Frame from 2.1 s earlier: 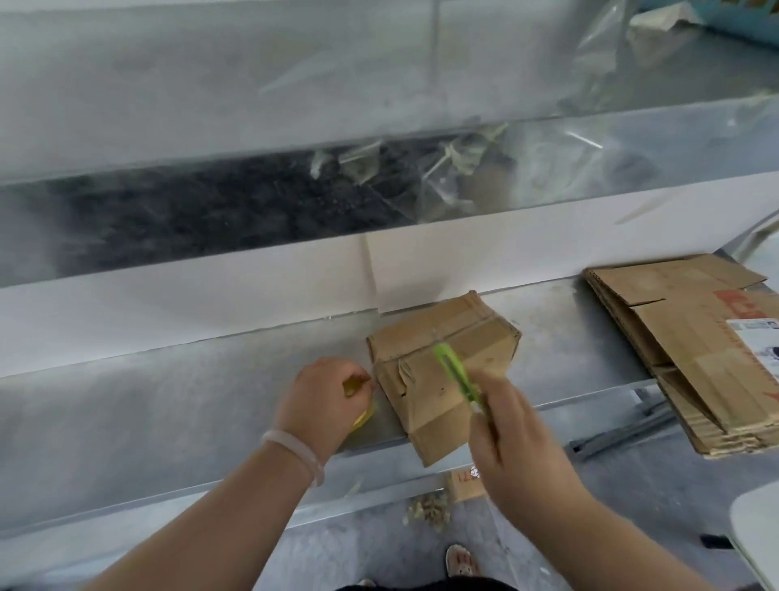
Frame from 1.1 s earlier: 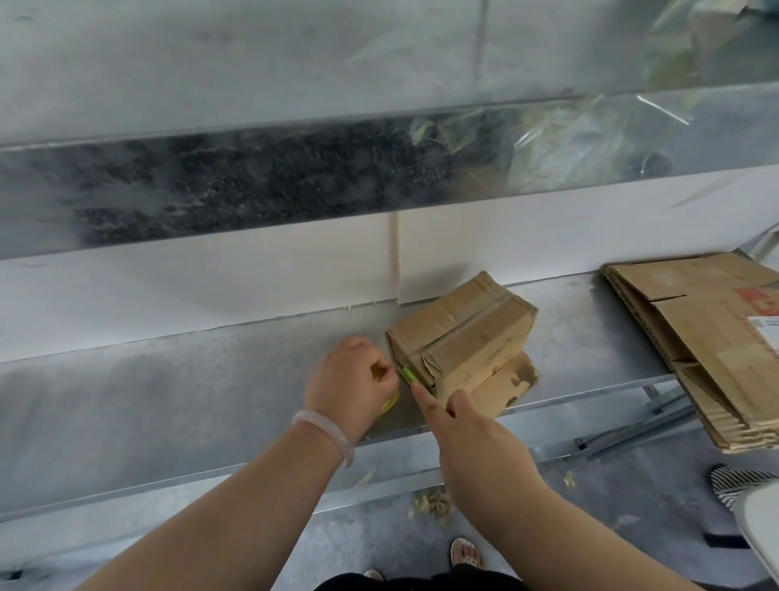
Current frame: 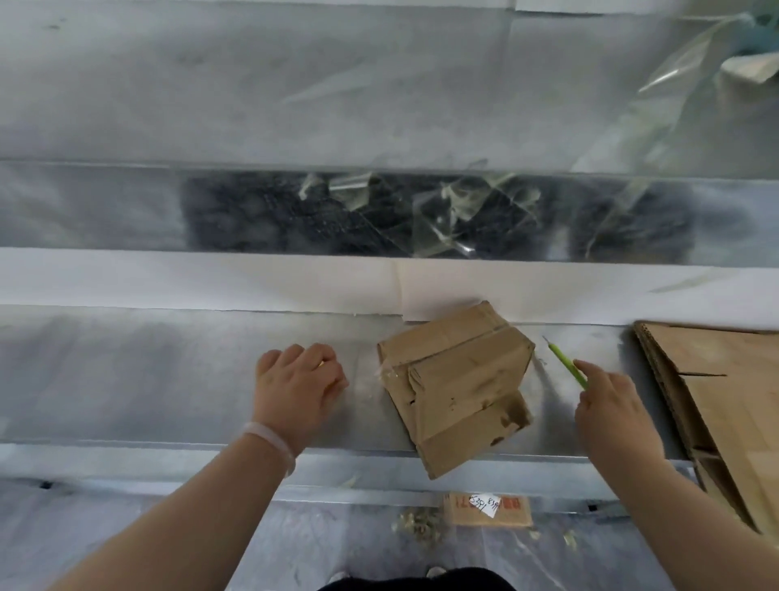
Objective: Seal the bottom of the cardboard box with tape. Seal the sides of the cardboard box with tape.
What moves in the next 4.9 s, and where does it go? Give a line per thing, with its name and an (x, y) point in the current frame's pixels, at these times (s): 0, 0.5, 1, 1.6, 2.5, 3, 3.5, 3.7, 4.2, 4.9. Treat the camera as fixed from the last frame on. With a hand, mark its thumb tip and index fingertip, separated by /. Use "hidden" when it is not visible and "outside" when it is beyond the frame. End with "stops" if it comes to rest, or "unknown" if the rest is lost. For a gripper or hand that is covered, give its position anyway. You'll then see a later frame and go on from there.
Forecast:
small brown cardboard box: (455, 384) (455, 384) (444, 396) stops
yellow roll of clear tape: (317, 382) (292, 387) (292, 393) stops
left hand: (339, 376)/(334, 386) (326, 412)/(331, 400) (396, 378)/(374, 353) (408, 353)/(405, 362) (447, 391)/(389, 317) (447, 396)/(409, 330) (423, 401)/(428, 367) (421, 400)/(419, 368) (418, 398)/(374, 350) (413, 353)/(406, 380)
right hand: (586, 399)/(578, 363) (528, 326)/(519, 300) (493, 363)/(494, 334) (480, 340)/(472, 355) (467, 371)/(493, 306) (466, 396)/(463, 332) (471, 388)/(445, 367) (477, 388)/(447, 360) (475, 390)/(456, 353) (465, 345)/(467, 356)

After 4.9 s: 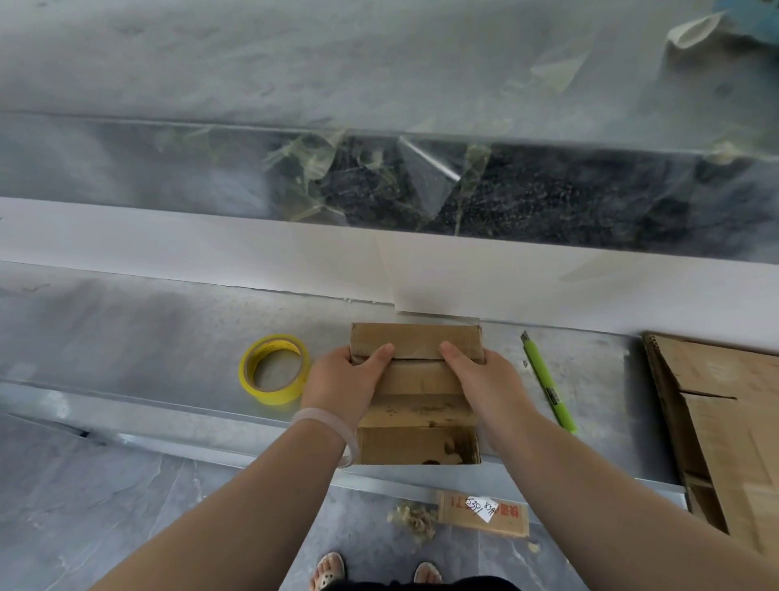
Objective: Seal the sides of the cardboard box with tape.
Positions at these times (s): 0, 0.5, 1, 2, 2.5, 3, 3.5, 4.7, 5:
small brown cardboard box: (416, 391) (415, 392) (418, 378) (424, 348) (412, 343) stops
yellow roll of clear tape: (275, 369) (275, 369) (275, 369) (275, 369) (275, 369) (287, 351) (304, 317) (296, 330) (319, 338)
left hand: (388, 340)/(379, 367) (360, 340)/(366, 375) (346, 342)/(369, 352) (385, 386)/(368, 321) (355, 382)/(345, 317) (276, 384)/(292, 363) (291, 353)/(305, 326) (320, 332)/(326, 309) (313, 332)/(335, 314)
right hand: (443, 337)/(448, 350) (465, 340)/(457, 354) (451, 362)/(463, 329) (421, 377)/(438, 311) (401, 374)/(420, 302) (388, 367)/(393, 318) (344, 331)/(347, 310) (390, 315)/(388, 306) (406, 319)/(405, 326)

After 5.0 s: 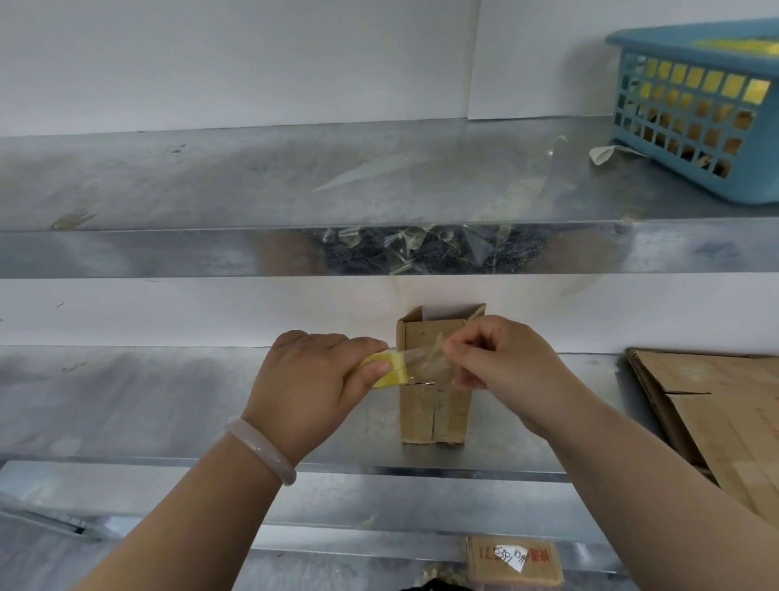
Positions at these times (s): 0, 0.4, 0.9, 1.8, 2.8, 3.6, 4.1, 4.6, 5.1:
yellow roll of clear tape: (375, 368) (357, 373) (362, 374) (368, 382) (379, 387) (376, 385) (373, 387) (377, 386) (365, 393)
left hand: (384, 356)/(386, 348) (393, 376)/(371, 366) (391, 380)/(379, 358) (399, 385)/(388, 361) (407, 385)/(397, 365) (404, 383)/(399, 362) (405, 384)/(398, 366) (402, 385)/(400, 358) (393, 397)/(374, 379)
right hand: (443, 345)/(443, 350) (462, 355)/(461, 363) (500, 359)/(496, 369) (496, 378)/(490, 385) (483, 406)/(485, 396) (460, 387)/(459, 357) (431, 386)/(413, 367) (426, 383)/(417, 371) (427, 381)/(417, 369)

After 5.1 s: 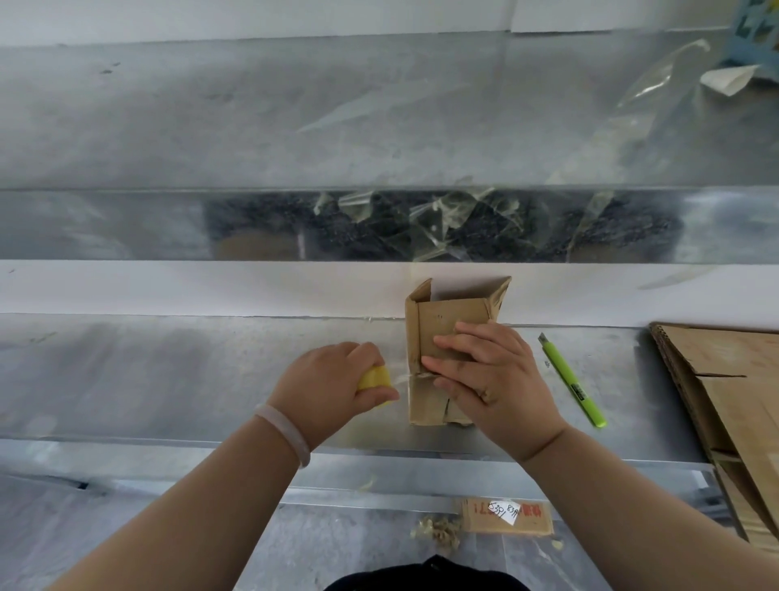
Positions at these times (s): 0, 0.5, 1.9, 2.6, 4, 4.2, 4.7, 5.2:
yellow roll of clear tape: (368, 378) (362, 379) (378, 399) (373, 391) (343, 366) (335, 372) (317, 385) (319, 391)
green utility knife: (572, 380) (572, 380) (569, 390) (420, 415) (520, 421) (573, 393) (533, 387) (549, 399)
left hand: (401, 387)/(377, 362) (397, 392)/(388, 351) (401, 386)/(402, 371) (389, 376)/(389, 371) (354, 358)/(354, 361) (347, 363)/(347, 370) (345, 415)/(347, 422) (423, 398)/(399, 343)
right hand: (439, 368)/(428, 353) (440, 369)/(429, 354) (579, 417)/(578, 400) (434, 458)/(427, 391) (518, 467)/(519, 414) (576, 425)/(578, 395) (540, 406)/(554, 369) (485, 399)/(511, 351)

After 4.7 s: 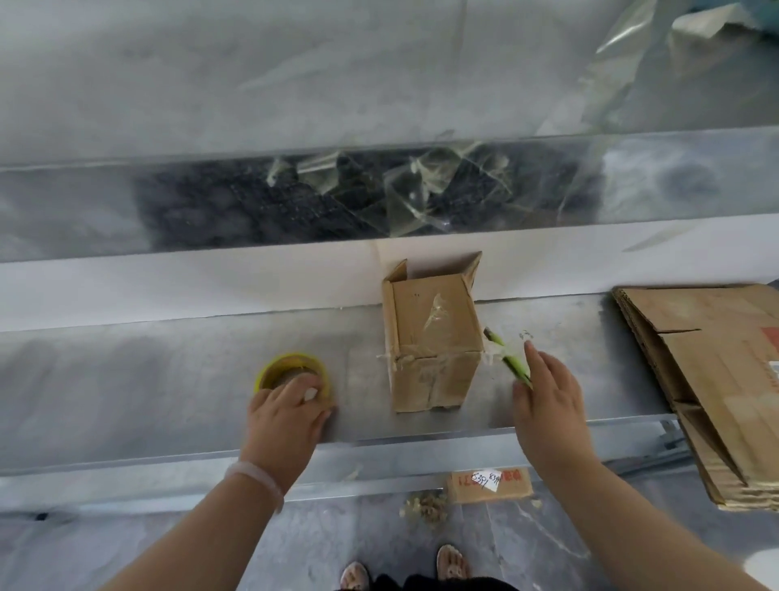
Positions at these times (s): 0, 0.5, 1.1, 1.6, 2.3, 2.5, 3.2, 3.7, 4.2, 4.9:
green utility knife: (511, 359) (532, 368) stops
left hand: (325, 409)/(327, 416) (406, 384)/(375, 329) (419, 330)/(397, 309) (427, 348)/(380, 288) (393, 343)/(383, 301) (416, 349)/(391, 296) (412, 341)/(384, 303) (427, 329)/(410, 310) (418, 339)/(401, 310) (400, 329)/(396, 310)
right hand: (519, 378)/(529, 340) (468, 378)/(490, 326) (437, 326)/(436, 321) (463, 342)/(480, 289) (468, 345)/(455, 305) (480, 351)/(466, 319) (475, 339)/(454, 328) (451, 331)/(445, 353) (479, 338)/(449, 338) (479, 331)/(444, 340)

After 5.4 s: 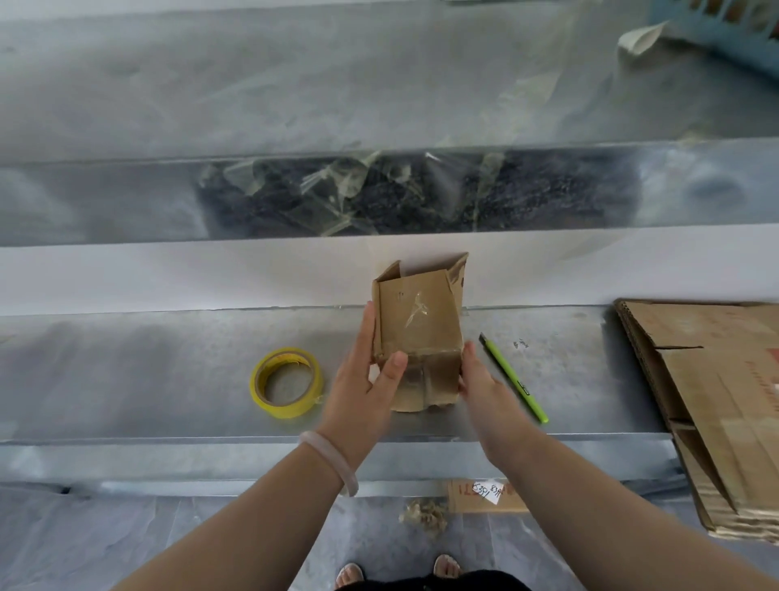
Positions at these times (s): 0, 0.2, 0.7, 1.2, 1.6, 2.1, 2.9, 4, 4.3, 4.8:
small brown cardboard box: (419, 335) (413, 339) (423, 372) (417, 388) (412, 360) (406, 352) stops
yellow roll of clear tape: (286, 381) (286, 381) (286, 381) (286, 381) (286, 381) (286, 381) (292, 345) (314, 337) (320, 355) (318, 369)
left hand: (405, 349)/(373, 296) (371, 329)/(366, 295) (336, 331)/(360, 345) (338, 363)/(348, 359) (378, 396)/(378, 403) (396, 381)/(390, 322) (288, 382)/(289, 363) (344, 349)/(321, 337) (314, 364)/(323, 349) (325, 367)/(341, 335)
right hand: (461, 328)/(436, 335) (439, 359)/(439, 316) (485, 368)/(467, 339) (472, 376)/(483, 293) (420, 389)/(428, 328) (403, 384)/(408, 311) (395, 351)/(391, 298) (407, 315)/(407, 324) (452, 313)/(451, 326) (503, 345)/(500, 357)

